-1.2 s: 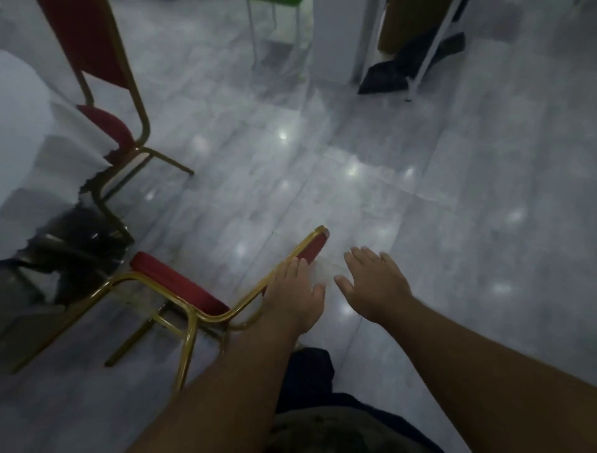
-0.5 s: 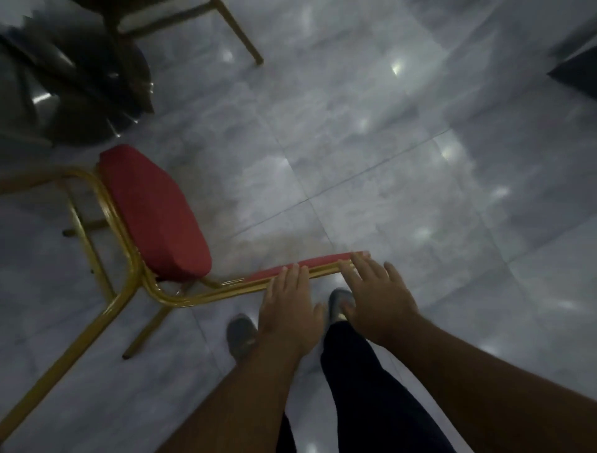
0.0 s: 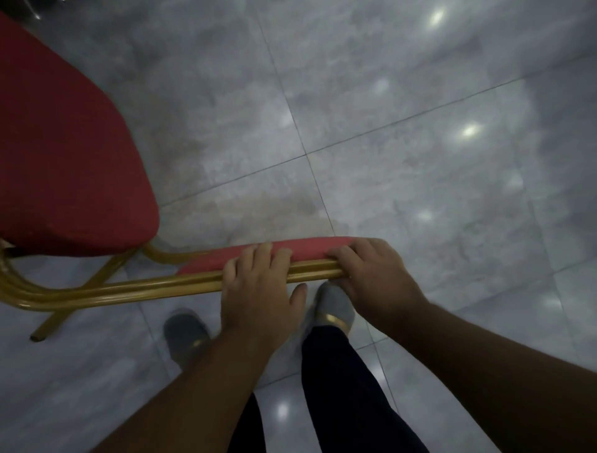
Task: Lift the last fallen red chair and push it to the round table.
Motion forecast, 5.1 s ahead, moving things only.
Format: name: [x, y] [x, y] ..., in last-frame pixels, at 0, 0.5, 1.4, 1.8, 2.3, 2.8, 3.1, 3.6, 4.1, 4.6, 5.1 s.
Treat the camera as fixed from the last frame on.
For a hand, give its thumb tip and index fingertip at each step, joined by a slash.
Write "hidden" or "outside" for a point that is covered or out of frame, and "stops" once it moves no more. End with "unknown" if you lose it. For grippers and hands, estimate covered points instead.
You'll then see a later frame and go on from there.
red padded chair with gold frame: [75, 173] [8, 154] hidden hidden hidden hidden hidden hidden hidden hidden hidden
left hand: [304, 286]/[285, 258] [284, 299]/[259, 286] unknown
right hand: [333, 282]/[334, 259] [334, 302]/[326, 271] unknown

